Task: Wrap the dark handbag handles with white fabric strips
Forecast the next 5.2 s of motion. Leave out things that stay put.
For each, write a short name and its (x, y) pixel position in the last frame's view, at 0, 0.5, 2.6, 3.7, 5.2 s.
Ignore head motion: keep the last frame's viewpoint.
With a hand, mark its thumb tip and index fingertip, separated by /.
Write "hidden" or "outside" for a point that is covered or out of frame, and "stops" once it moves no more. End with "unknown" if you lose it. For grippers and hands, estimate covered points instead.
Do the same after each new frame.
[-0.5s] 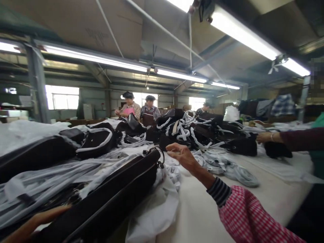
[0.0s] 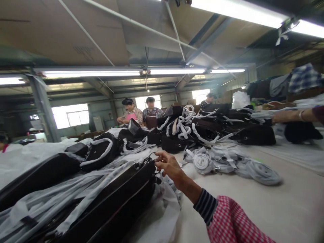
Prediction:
black handbag with white-wrapped handle: (111, 206) (113, 220) outside outside (81, 228)
right hand: (156, 164)/(155, 154) (159, 169)/(159, 167) (159, 226)/(151, 238) (156, 204)/(156, 204) (136, 199)/(138, 208)

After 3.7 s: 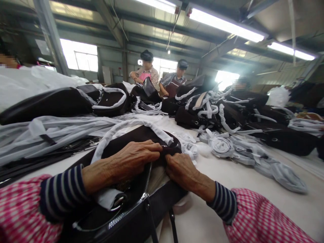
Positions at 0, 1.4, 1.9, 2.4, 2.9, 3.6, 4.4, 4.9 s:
black handbag with white-wrapped handle: (132, 186) (107, 169) (110, 188) (104, 190) (109, 182) (123, 169) (124, 159) (123, 159)
left hand: (143, 161)/(154, 167) (114, 106)/(118, 115) (122, 142)/(128, 147) (111, 142)/(117, 145) (142, 179)/(137, 180) (148, 152)/(153, 156) (146, 151)/(154, 147) (152, 153)/(156, 145)
right hand: (170, 167)/(169, 167) (163, 160)/(163, 168) (183, 189)/(195, 199) unknown

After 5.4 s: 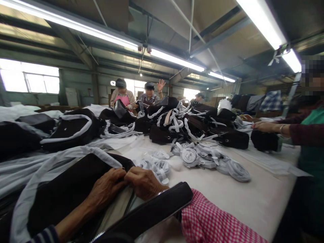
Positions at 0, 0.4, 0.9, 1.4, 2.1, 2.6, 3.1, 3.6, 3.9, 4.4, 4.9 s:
black handbag with white-wrapped handle: (84, 199) (83, 190) (86, 189) (82, 197) (87, 198) (80, 219) (83, 218) (84, 219) (84, 219) (97, 205) (96, 205)
left hand: (126, 179)/(125, 183) (126, 176)/(124, 183) (125, 180)/(128, 184) (125, 177)/(127, 184) (127, 179)/(126, 186) (122, 176)/(121, 181) (120, 179)/(121, 180) (120, 179)/(122, 180) (122, 178)/(122, 181) (122, 180)/(126, 176) (121, 178)/(125, 175)
right hand: (131, 179)/(126, 181) (180, 162)/(178, 161) (181, 163)/(178, 166) (191, 168)/(191, 170) (190, 170)/(191, 174) (176, 187)/(180, 192) (132, 185)/(137, 184) (132, 184)/(133, 185) (131, 180)/(130, 183) (124, 182)/(126, 183) (121, 183)/(125, 183)

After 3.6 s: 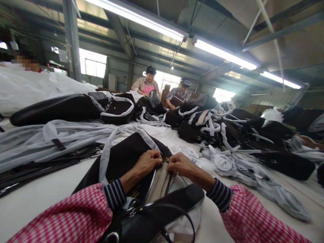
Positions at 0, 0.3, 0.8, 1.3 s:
black handbag with white-wrapped handle: (134, 182) (134, 182) (141, 176) (140, 175)
right hand: (170, 170)/(172, 171) (169, 166)/(168, 169) (162, 166)/(163, 167) (160, 166)/(161, 167)

